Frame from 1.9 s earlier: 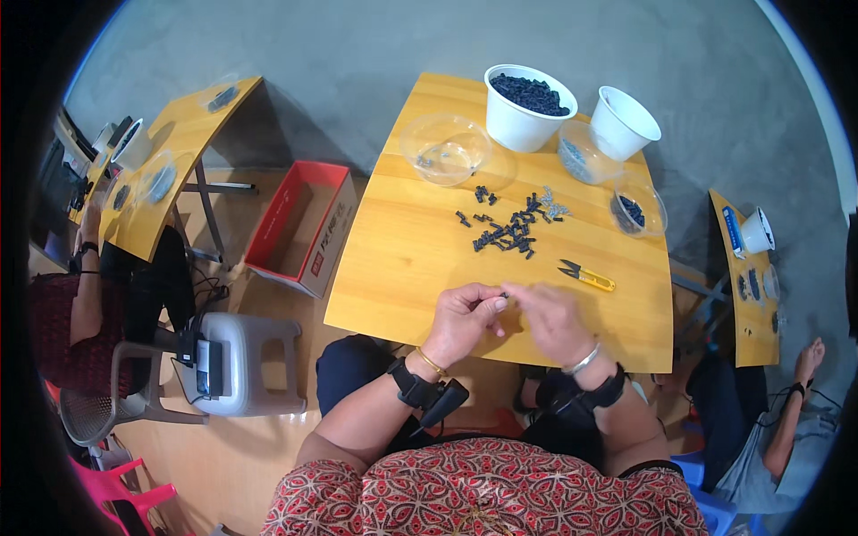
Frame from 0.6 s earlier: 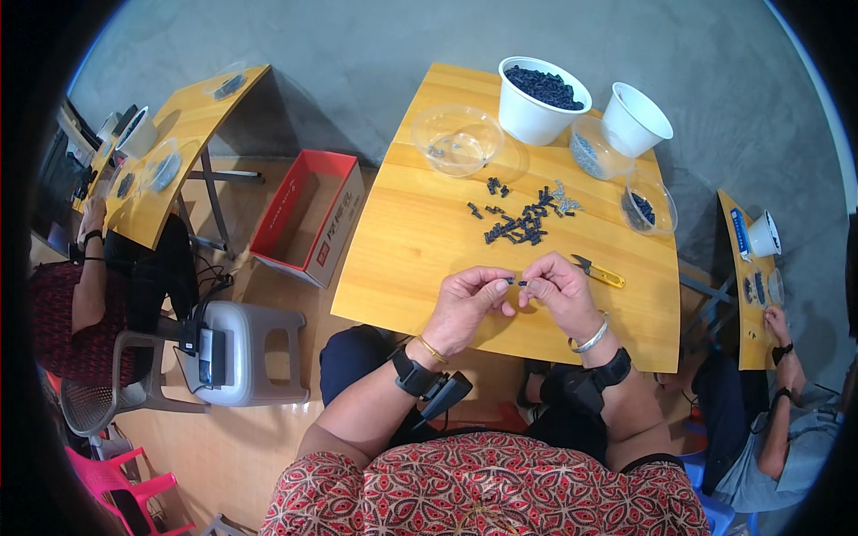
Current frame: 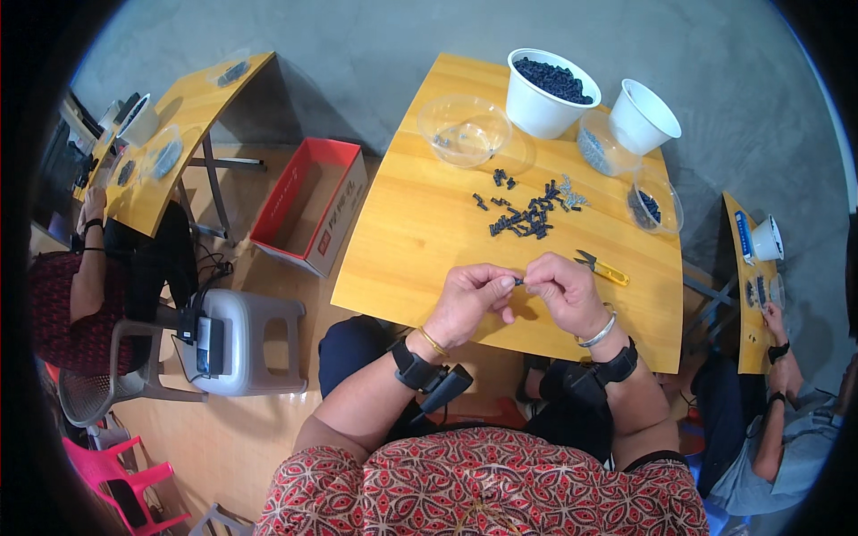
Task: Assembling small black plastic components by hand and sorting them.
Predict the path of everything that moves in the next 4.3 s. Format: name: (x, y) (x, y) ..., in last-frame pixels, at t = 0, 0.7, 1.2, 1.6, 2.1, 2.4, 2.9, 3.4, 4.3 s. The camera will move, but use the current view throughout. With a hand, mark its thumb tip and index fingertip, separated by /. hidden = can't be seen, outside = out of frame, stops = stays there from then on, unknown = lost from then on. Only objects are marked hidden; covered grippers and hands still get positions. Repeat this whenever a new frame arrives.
small black plastic sleeve: (516, 280) (517, 283) (518, 284) (519, 285) (518, 287) (517, 289) (516, 287) (523, 285) (529, 300)
left hand: (508, 283)/(518, 283) (509, 280)/(517, 285) (509, 281)/(518, 286) (510, 283)/(518, 287) (510, 285)/(518, 289) (509, 286)/(515, 290) (510, 282)/(519, 285) (513, 284)/(519, 283) (522, 307)/(523, 302)

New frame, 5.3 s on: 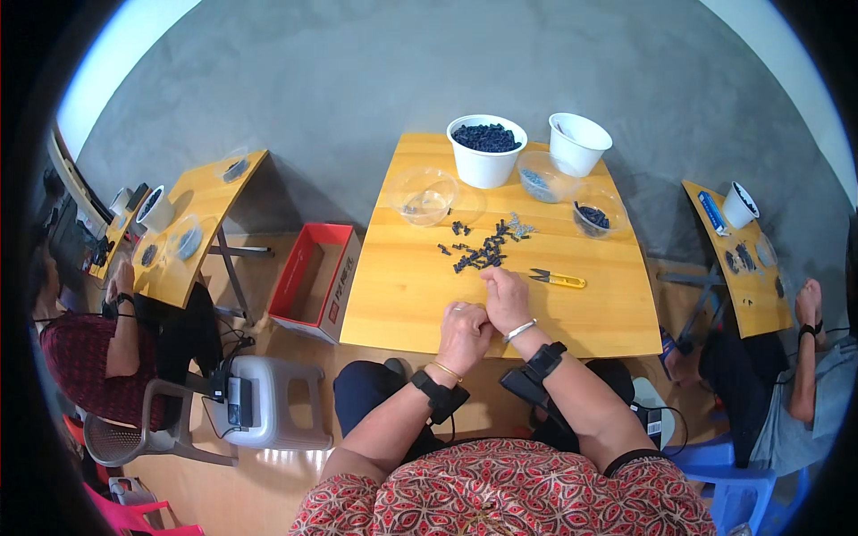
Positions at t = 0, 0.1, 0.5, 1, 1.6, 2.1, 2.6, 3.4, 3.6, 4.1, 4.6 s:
left hand: (486, 326)/(486, 328) (483, 326)/(482, 329) (482, 327)/(481, 331) (485, 324)/(482, 326) (497, 315)/(501, 326) (504, 352)/(509, 351) (501, 345)/(506, 347) (495, 320)/(500, 323) (489, 318)/(495, 317) (479, 312)/(484, 299) (449, 307)/(452, 295)
right hand: (489, 283)/(483, 281) (486, 289)/(479, 290) (487, 295)/(484, 301) (485, 292)/(484, 298) (511, 326)/(513, 312) (533, 337)/(523, 329) (530, 322)/(529, 318) (525, 243)/(524, 240) (515, 245)/(515, 240) (517, 200)/(516, 199) (478, 128)/(482, 121)

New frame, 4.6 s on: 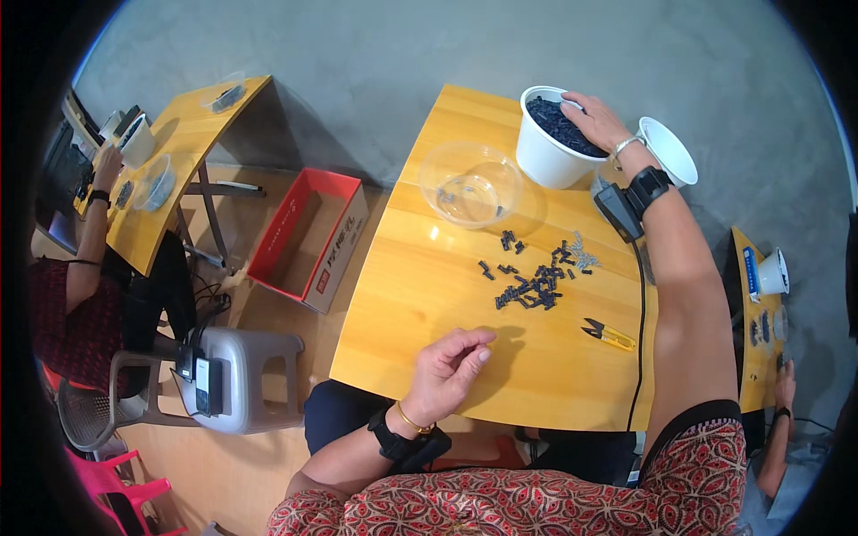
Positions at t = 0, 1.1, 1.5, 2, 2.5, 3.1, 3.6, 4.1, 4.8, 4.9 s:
handful of black plastic parts: hidden hidden hidden (605, 135) (615, 232) (537, 319) (545, 301) (506, 329) (513, 332) (516, 327)
left hand: (483, 355)/(489, 339) (489, 359)/(494, 344) (489, 358)/(494, 342) (491, 361)/(492, 344) (489, 350)/(456, 298) (525, 321)/(492, 255) (526, 291)/(503, 237) (522, 357)/(491, 295) stops
right hand: (561, 108)/(563, 99) (555, 141)/(562, 141) (553, 129)/(561, 132) (600, 94)/(594, 108) (625, 192)/(615, 206) (559, 276)/(549, 290) (568, 272)/(557, 283) (509, 291)/(507, 290) (513, 305)/(504, 309) (520, 300)/(506, 306)

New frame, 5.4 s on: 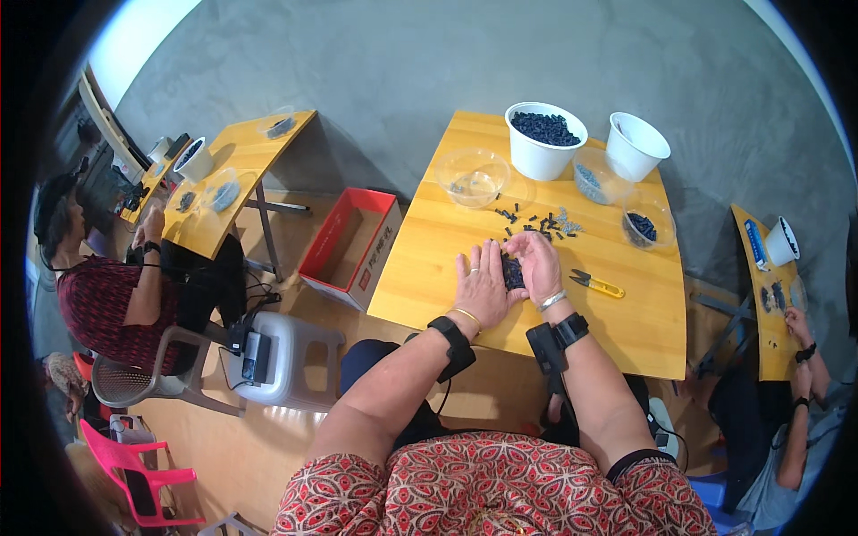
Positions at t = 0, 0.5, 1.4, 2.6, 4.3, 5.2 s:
handful of black plastic parts: (512, 273) (505, 272) (503, 256) stops
left hand: (526, 295)/(490, 247) (501, 307)/(463, 260) (500, 286)/(477, 251) (484, 281)/(463, 249) (475, 271)/(473, 252) (472, 271)/(474, 255)
right hand: (533, 235)/(515, 242) (549, 285)/(543, 276) (497, 311)/(512, 274) (552, 244)/(553, 244) (584, 252)/(583, 248) (577, 239)/(576, 238)

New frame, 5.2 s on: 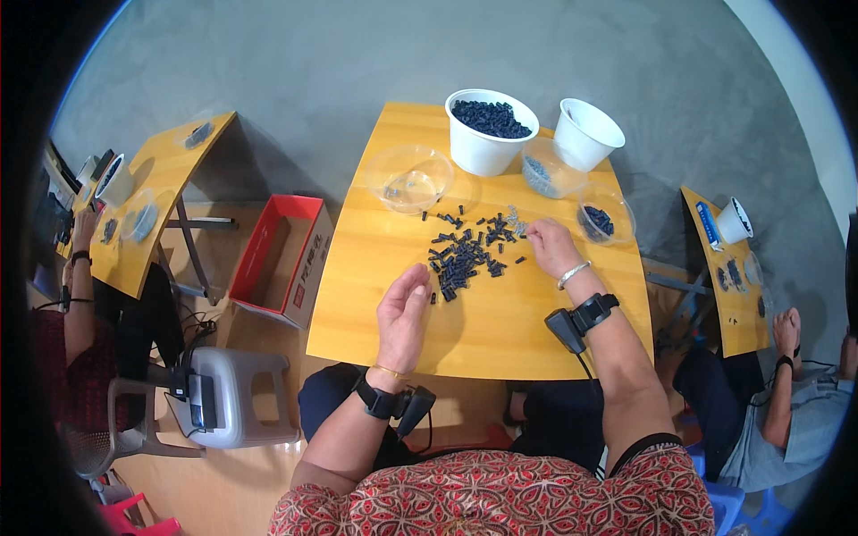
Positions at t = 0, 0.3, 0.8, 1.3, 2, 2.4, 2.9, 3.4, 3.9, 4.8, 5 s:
small black plastic sleeve: hidden hidden hidden hidden hidden (491, 307) (491, 307) (492, 333) (493, 368) (513, 412) (506, 423)
left hand: (419, 290)/(419, 270) (415, 288)/(405, 266) (412, 288)/(401, 266) (412, 288)/(399, 265) (415, 294)/(404, 265) (433, 301)/(437, 281) (486, 323)/(481, 312) (489, 312)/(483, 309) (482, 370)/(496, 367) (496, 417)/(520, 400) (488, 426)/(514, 416)
right hand: (530, 238)/(529, 237) (520, 250)/(518, 248) (505, 278)/(503, 275) (476, 300)/(476, 296) (472, 309)/(468, 304) (508, 320)/(497, 321) (511, 313)/(507, 309) (518, 317)/(514, 316) (528, 328)/(528, 326) (561, 400)/(554, 394) (566, 405)/(565, 398)

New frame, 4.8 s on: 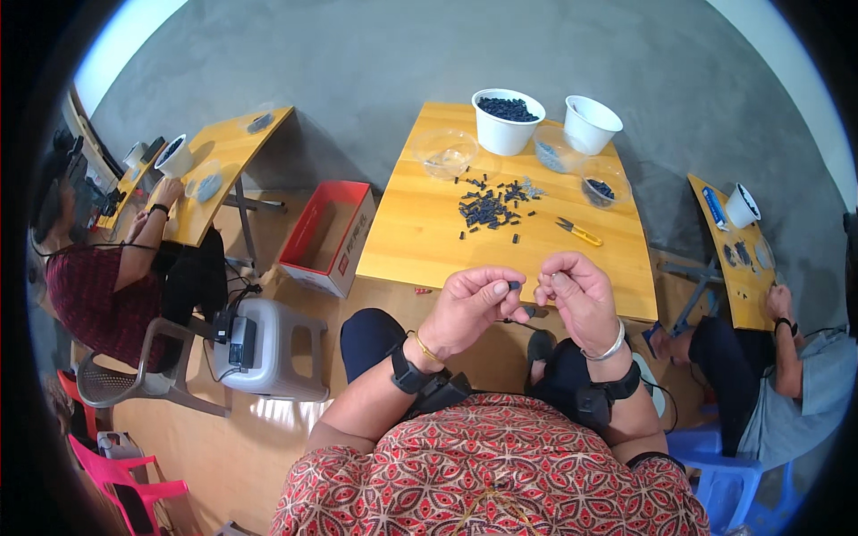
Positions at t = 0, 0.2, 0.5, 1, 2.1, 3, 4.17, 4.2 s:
small black plastic sleeve: (515, 285) (508, 286) (525, 291) (518, 285) (526, 292) (515, 281) (484, 262) (484, 261)
tiny silver metal spring: (551, 279) (546, 287) (541, 282) (525, 282) hidden hidden hidden hidden
left hand: (501, 287)/(520, 277) (494, 287)/(514, 280) (509, 294)/(524, 286) (514, 293)/(522, 281) (518, 301)/(526, 292) (511, 290)/(513, 282) (475, 270)/(481, 264) (475, 269)/(482, 263)
right hand: (552, 277)/(546, 271) (557, 282)/(555, 274) (544, 284)/(544, 276) (531, 293)/(530, 289) (533, 293)/(534, 290) (533, 299)/(523, 266) (521, 228)/(520, 225) (523, 228)/(522, 224)

